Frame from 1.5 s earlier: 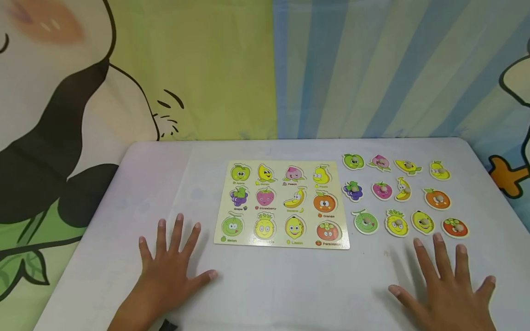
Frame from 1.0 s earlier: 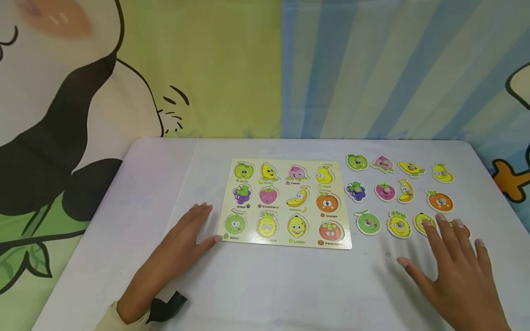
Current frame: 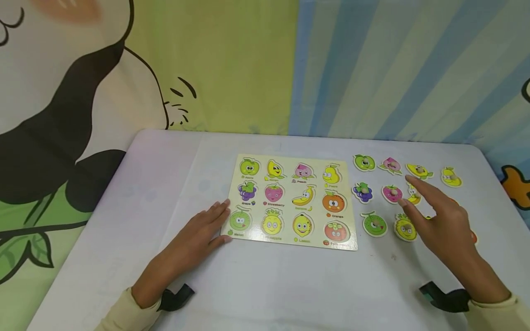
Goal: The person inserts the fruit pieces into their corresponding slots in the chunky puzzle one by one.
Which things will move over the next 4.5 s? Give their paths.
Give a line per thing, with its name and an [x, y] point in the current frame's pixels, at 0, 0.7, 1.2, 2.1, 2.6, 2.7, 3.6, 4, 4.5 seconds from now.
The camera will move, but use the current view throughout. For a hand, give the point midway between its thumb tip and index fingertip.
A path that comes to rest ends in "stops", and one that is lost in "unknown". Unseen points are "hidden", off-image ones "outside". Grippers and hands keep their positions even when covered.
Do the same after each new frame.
green apple puzzle piece: [364, 163] [364, 163] [364, 163] [364, 163] [364, 162] [364, 162] [363, 159] [351, 152] [323, 150]
right hand: [404, 192] [387, 168] [373, 161] [366, 158] [362, 160] [362, 161] [362, 158] [348, 151] [320, 148]

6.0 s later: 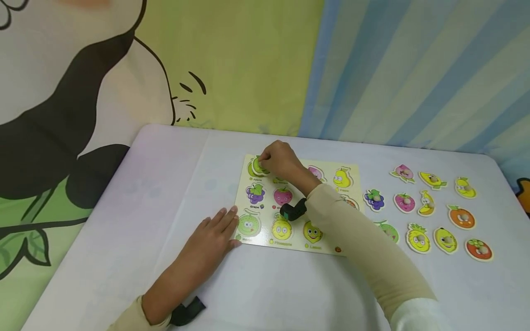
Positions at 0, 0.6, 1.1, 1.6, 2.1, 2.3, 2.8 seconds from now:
right hand: [256, 162] [251, 165] [251, 166] [251, 165] [254, 161] [259, 157] [284, 148]

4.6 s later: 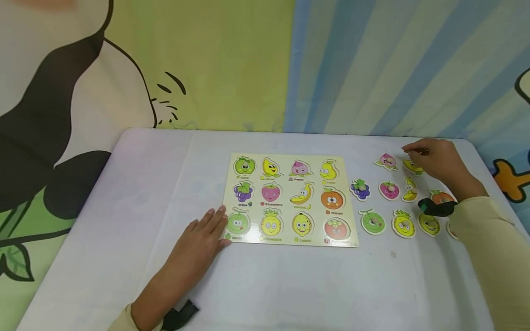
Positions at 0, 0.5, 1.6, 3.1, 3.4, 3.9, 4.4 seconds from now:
yellow mango puzzle piece: [415, 166] [415, 166] [416, 165] [362, 150] [354, 151] [335, 148] [312, 151]
right hand: [404, 151] [412, 163] [412, 167] [358, 151] [351, 151] [331, 148] [307, 151]

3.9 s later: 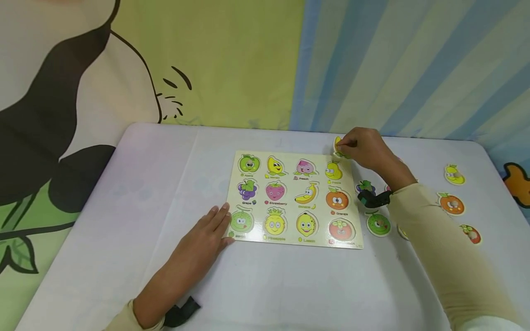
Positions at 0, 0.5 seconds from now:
yellow mango puzzle piece: [342, 148] [318, 151]
right hand: [338, 148] [312, 151]

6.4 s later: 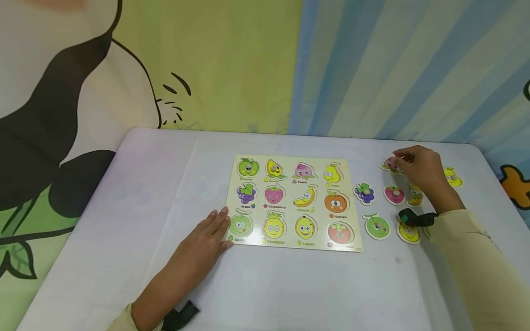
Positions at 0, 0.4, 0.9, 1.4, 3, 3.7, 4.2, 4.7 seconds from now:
pink peach puzzle piece: [392, 165] [392, 165] [391, 165] [390, 164] [360, 160] [341, 159] [324, 163] [308, 168]
right hand: [393, 158] [387, 164] [389, 165] [390, 165] [358, 158] [339, 159] [320, 162] [307, 166]

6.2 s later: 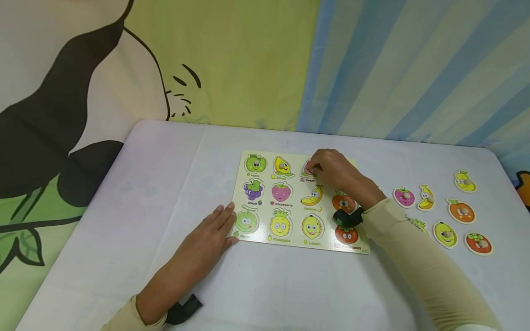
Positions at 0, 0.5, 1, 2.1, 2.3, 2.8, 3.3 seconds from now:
right hand: [308, 169] [308, 169] [307, 170] [338, 154] [348, 152] [376, 149] [407, 153]

